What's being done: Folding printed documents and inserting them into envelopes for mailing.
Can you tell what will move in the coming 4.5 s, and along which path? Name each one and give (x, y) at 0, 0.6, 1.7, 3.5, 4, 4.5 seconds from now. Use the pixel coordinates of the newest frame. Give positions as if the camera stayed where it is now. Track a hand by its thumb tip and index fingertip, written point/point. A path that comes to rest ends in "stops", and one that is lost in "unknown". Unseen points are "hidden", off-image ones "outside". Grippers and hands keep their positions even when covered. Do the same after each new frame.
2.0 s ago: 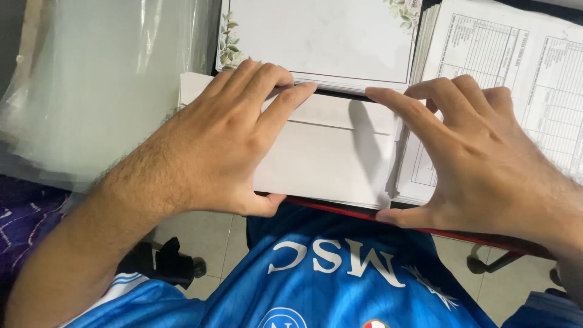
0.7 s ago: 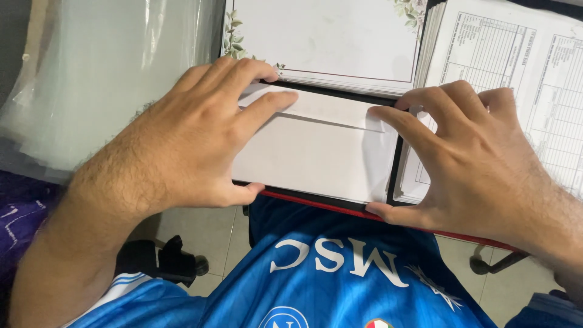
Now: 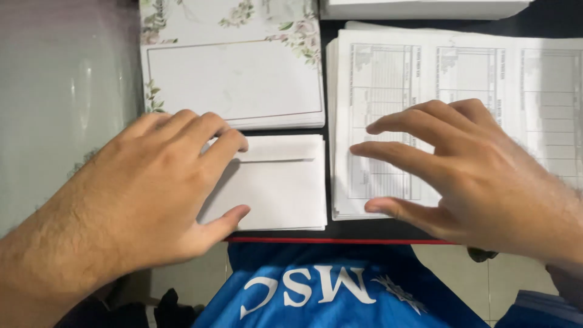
white envelope: (424, 4) (424, 4) (489, 72) (294, 62) stops
printed Nota Retur form: (474, 123) (474, 123) (474, 123) (517, 131) (449, 72) (457, 120)
left hand: (245, 218)/(235, 149) (384, 25)/outside (444, 121)/(469, 6) (443, 115)/(468, 84) (382, 13)/outside (363, 51)/outside
right hand: (374, 214)/(355, 149) (474, 97)/(476, 75) (510, 86)/(486, 54) unknown

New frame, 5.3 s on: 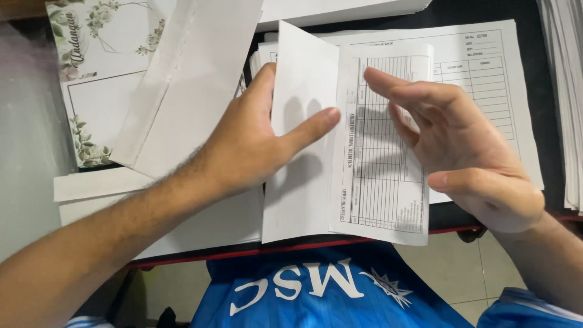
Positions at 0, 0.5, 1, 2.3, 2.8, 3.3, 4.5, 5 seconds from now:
printed Nota Retur form: (342, 146) (354, 150) (375, 169) (329, 201) (332, 199) (330, 199) (400, 138) (390, 133)
left hand: (332, 119)/(308, 83) (348, 155)/(309, 79) (320, 170)/(344, 111) (350, 142)/(350, 144) (347, 141)/(340, 153) (345, 142)/(337, 155) (307, 126)/(321, 93) (299, 112)/(311, 80)
right hand: (435, 184)/(400, 92) (455, 135)/(410, 88) (458, 88)/(466, 18) (385, 124)/(384, 114) stops

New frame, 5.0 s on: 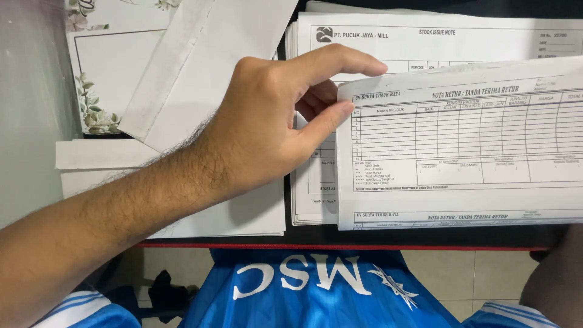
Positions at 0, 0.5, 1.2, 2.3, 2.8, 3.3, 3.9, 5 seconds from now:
printed Nota Retur form: (465, 149) (447, 146) (439, 150) (417, 149) (411, 149) (402, 154) (404, 156) (395, 152)
left hand: (350, 105)/(377, 69) (337, 100)/(362, 71) (337, 97)/(360, 72) (325, 103)/(342, 79) (296, 132)/(352, 96) (350, 166)/(354, 142) (327, 196)/(364, 153) (326, 212)/(369, 146)

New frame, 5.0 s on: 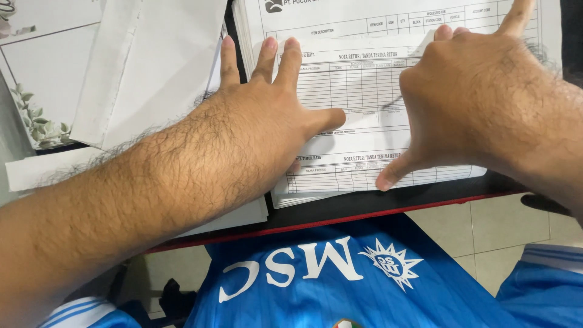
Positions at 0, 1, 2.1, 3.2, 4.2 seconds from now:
left hand: (308, 191)/(341, 116) (297, 178)/(338, 125) (310, 244)/(350, 118) (285, 239)/(344, 110) (272, 221)/(332, 121)
right hand: (379, 186)/(431, 93) (471, 185)/(437, 45) (354, 154)/(451, 113) (308, 197)/(385, 160) (441, 200)/(498, 167)

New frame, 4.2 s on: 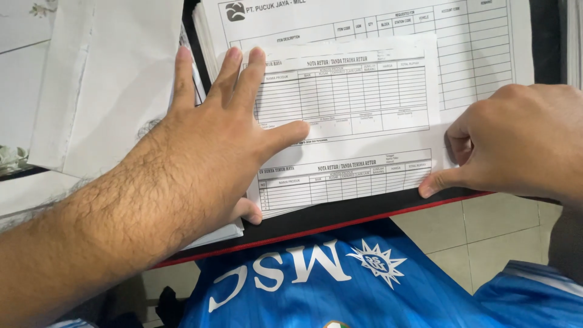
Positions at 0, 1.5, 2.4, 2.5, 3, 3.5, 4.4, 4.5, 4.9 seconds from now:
printed Nota Retur form: (342, 126) (363, 135) (393, 121) (390, 118) (380, 116) (377, 102) (372, 107) stops
left hand: (251, 232)/(304, 128) (428, 70)/(440, 52) (341, 78)/(374, 26) (337, 77)/(368, 22) (319, 76)/(356, 35) (304, 43)/(354, 16) (320, 153)/(333, 69) (310, 176)/(338, 78) (304, 195)/(336, 82)
right hand: (422, 201)/(478, 165) (457, 75)/(472, 63) (493, 46)/(508, 47) (493, 52)/(502, 50) (467, 44)/(475, 49) (456, 42)/(439, 31) (396, 140)/(406, 49) (382, 163)/(397, 42) (321, 190)/(395, 57)

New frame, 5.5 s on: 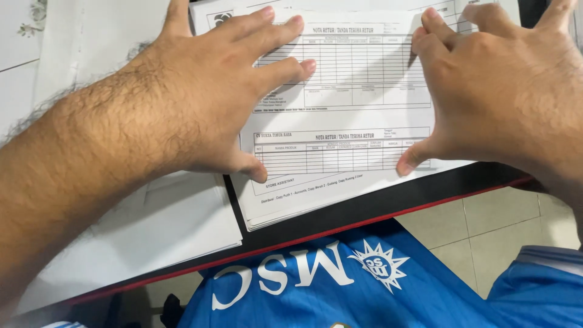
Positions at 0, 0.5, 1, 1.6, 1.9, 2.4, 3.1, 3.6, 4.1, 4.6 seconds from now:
left hand: (262, 182)/(308, 63) (261, 184)/(311, 62) (262, 186)/(307, 54) (267, 179)/(266, 17) (270, 180)/(261, 18) (268, 179)/(263, 15) (261, 188)/(267, 21) (298, 138)/(309, 30) (290, 119)/(299, 18) (276, 46)/(284, 15)
right hand: (398, 173)/(422, 27) (436, 174)/(401, 7) (427, 179)/(422, 17) (425, 178)/(426, 11) (302, 178)/(280, 11) (351, 178)/(331, 16) (427, 181)/(437, 17) (427, 181)/(431, 23) (426, 181)/(433, 18) (425, 178)/(432, 16)

